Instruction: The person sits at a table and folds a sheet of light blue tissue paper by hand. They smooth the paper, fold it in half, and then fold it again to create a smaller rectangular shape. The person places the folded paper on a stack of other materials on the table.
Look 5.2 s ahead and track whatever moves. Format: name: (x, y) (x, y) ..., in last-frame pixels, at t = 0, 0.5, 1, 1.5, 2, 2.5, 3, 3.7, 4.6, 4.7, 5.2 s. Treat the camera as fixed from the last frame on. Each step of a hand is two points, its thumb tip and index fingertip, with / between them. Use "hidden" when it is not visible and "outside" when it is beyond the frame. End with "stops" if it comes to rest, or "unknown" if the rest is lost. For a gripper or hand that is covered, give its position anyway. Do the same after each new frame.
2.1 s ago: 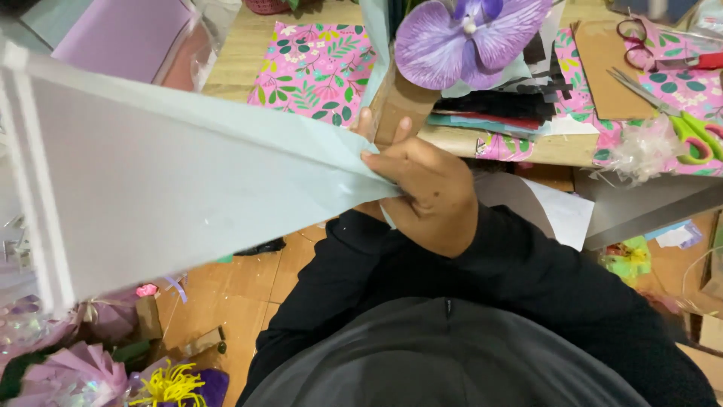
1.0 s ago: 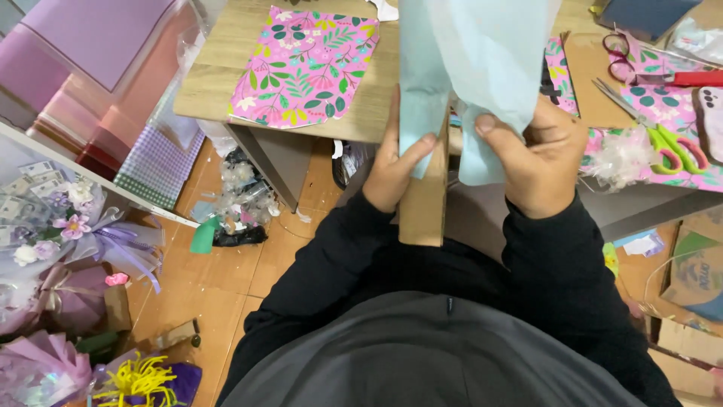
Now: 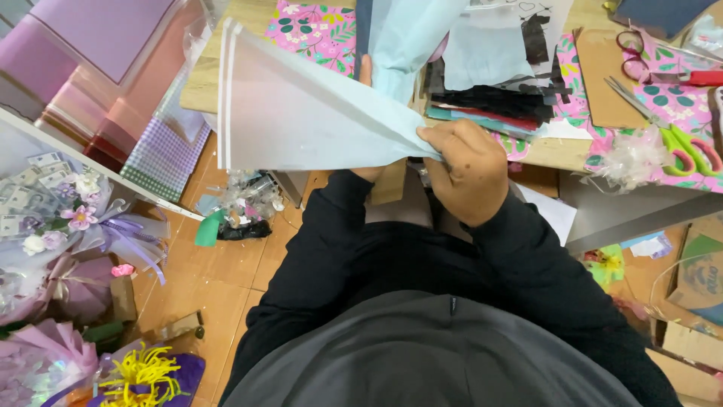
wrapped orchid bouquet with cardboard base: (391, 74) (378, 59) (369, 67) (384, 80) (379, 77) (301, 57) (290, 78) stops
pleated light blue tissue paper: (311, 113) (303, 101) (483, 56) (487, 60) (516, 58) (608, 60) (540, 72) (579, 78) (611, 77) (613, 74) (662, 92)
light blue tissue paper sheet: hidden hidden hidden hidden (472, 62) (509, 78) (462, 157) (493, 158) (467, 120) (454, 126) (227, 106)
left hand: (397, 106)/(361, 63) (386, 112)/(347, 67) (396, 126)/(355, 70) (386, 142)/(367, 86) (320, 119)/(359, 72) (318, 104)/(276, 58) (434, 129)/(433, 78) (449, 154)/(456, 130) (411, 146)/(401, 153) (402, 146)/(391, 154) (200, 121)/(203, 134)
right hand: (423, 140)/(419, 135) (432, 131)/(428, 124) (479, 83)/(481, 75) (485, 79)/(488, 67) (522, 67)/(523, 60) (644, 45)/(627, 37) (566, 80)/(538, 75) (586, 101)/(579, 85) (618, 84)/(622, 76) (618, 83)/(622, 70) (696, 62)/(661, 73)

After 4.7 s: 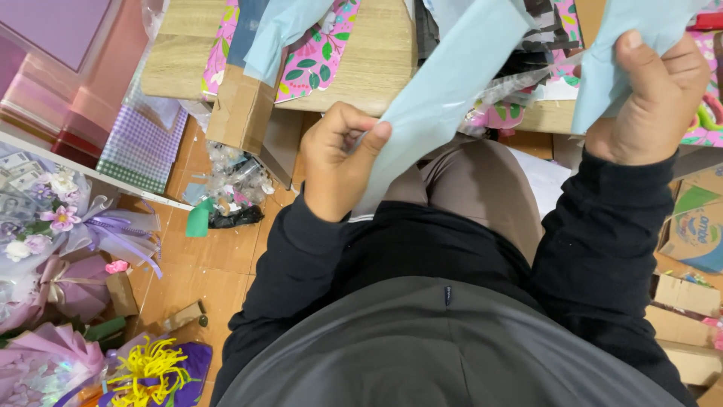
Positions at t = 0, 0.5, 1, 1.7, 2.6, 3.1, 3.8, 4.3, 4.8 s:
pleated light blue tissue paper: (621, 28) (674, 45) (313, 3) (317, 76) stops
light blue tissue paper sheet: (441, 99) (180, 96) (88, 98) (267, 78) (399, 116) (445, 135) (449, 111) (459, 101) (483, 97)
left hand: (385, 126)/(373, 136) (151, 116)/(158, 131) (105, 159)/(107, 157) (250, 122)/(249, 123) (388, 142)/(389, 124) (386, 146)/(417, 133) (432, 161)/(439, 125) (446, 155)/(447, 129) (457, 167)/(458, 132)
right hand: (623, 37)/(626, 21) (711, 5)/(668, 20) (382, 36)/(363, 9) (364, 67)/(354, 61) (390, 136)/(403, 122) (422, 160)/(453, 166) (480, 144)/(460, 145) (470, 137)/(481, 132) (505, 122)/(551, 66)

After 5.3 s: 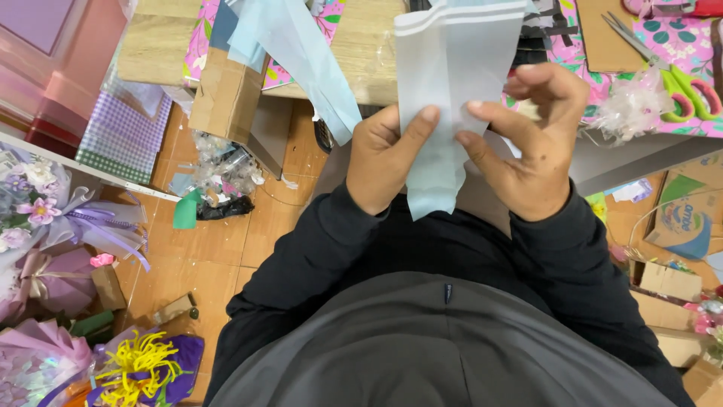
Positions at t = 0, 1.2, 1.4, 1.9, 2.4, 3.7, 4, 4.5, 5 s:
light blue tissue paper sheet: (452, 102) (460, 89) (461, 91) (430, 106) (388, 81) (431, 76) (441, 85) (449, 98) (492, 89)
left hand: (433, 111)/(430, 137) (435, 116)/(424, 143) (437, 116)/(420, 147) (406, 96)/(400, 123) (361, 72)/(368, 54) (412, 82)/(416, 66) (419, 86)/(429, 78) (432, 80)/(437, 106) (496, 151)/(456, 99)
right hand: (462, 123)/(471, 108) (447, 124)/(450, 128) (452, 127)/(450, 133) (457, 135)/(459, 146) (648, 90)/(658, 92) (650, 94)/(695, 88) (657, 82)/(679, 68) (463, 164)/(470, 119) (484, 130)/(490, 122)

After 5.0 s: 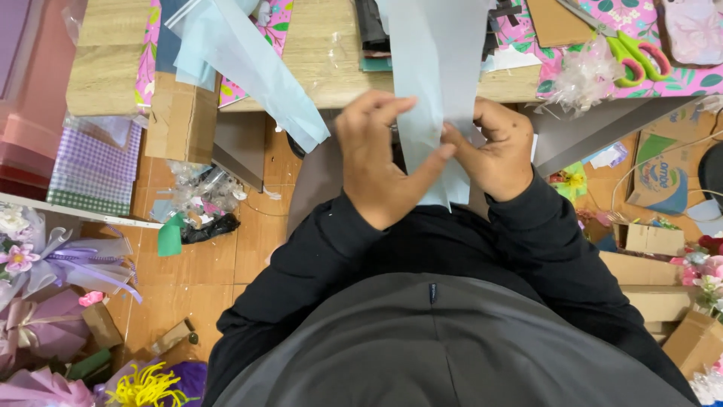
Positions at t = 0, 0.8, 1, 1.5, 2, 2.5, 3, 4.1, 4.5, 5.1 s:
light blue tissue paper sheet: (438, 85) (459, 82) (458, 84) (459, 82) (472, 85) (458, 86) (474, 85) (489, 91) (472, 91) (488, 89)
left hand: (448, 146)/(401, 101) (428, 138)/(433, 141) (427, 138)/(433, 143) (424, 141)/(430, 149) (427, 144)/(433, 147) (436, 146)/(438, 151) (438, 149)/(441, 153) (432, 144)/(442, 134) (435, 135)/(439, 131) (439, 140)/(447, 137)
right hand: (438, 126)/(442, 117) (448, 114)/(457, 120) (449, 113)/(459, 122) (448, 114)/(456, 121) (459, 114)/(464, 105) (459, 113)/(472, 109) (462, 103)/(473, 105) (482, 110)/(493, 95) (459, 129)/(469, 104) (478, 122)/(492, 105)

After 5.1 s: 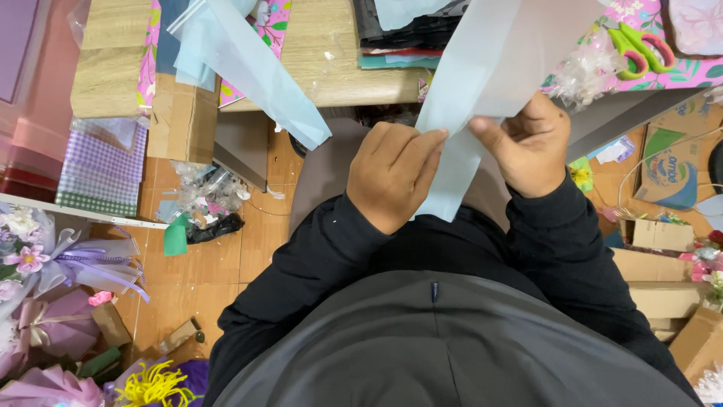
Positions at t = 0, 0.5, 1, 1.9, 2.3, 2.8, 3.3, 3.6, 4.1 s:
light blue tissue paper sheet: (483, 85) (476, 108) (456, 72) (465, 67) (470, 68) (458, 71) (494, 82) (432, 120) (443, 103)
left hand: (434, 138)/(442, 134) (436, 143)/(442, 144) (427, 134)/(444, 136) (440, 138)/(453, 133) (446, 138)/(458, 139) (439, 138)/(451, 141) (473, 196)/(463, 138) (440, 146)/(364, 50) (353, 99)/(283, 44)
right hand: (475, 119)/(489, 101) (494, 95)/(503, 90) (495, 111)/(503, 97) (469, 123)/(471, 128) (469, 134)/(473, 129) (522, 109)/(526, 97) (482, 123)/(489, 121) (467, 156)/(463, 151) (495, 138)/(494, 123)

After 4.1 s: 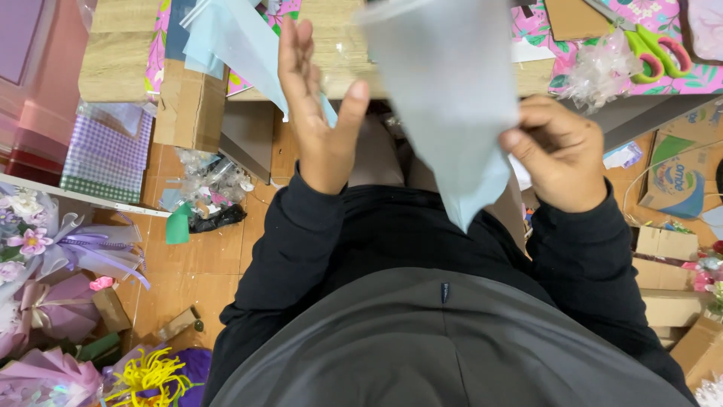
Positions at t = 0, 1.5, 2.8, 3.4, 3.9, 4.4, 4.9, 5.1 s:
light blue tissue paper sheet: (454, 96) (469, 117) (443, 188) (428, 167) (434, 155) (482, 74) (458, 82) (459, 81)
left hand: (364, 87)/(296, 28) (420, 126)/(403, 68) (450, 122)/(448, 88) (406, 99)/(403, 101) (365, 75)/(364, 67) (423, 123)/(420, 86) (431, 130)/(417, 79) (431, 131)/(422, 81)
right hand: (505, 134)/(506, 118) (543, 105)/(549, 83) (507, 157)/(492, 146) (503, 141)/(497, 116) (502, 140)/(506, 122) (542, 80)/(542, 84) (520, 93)/(525, 89) (522, 94)/(528, 86)

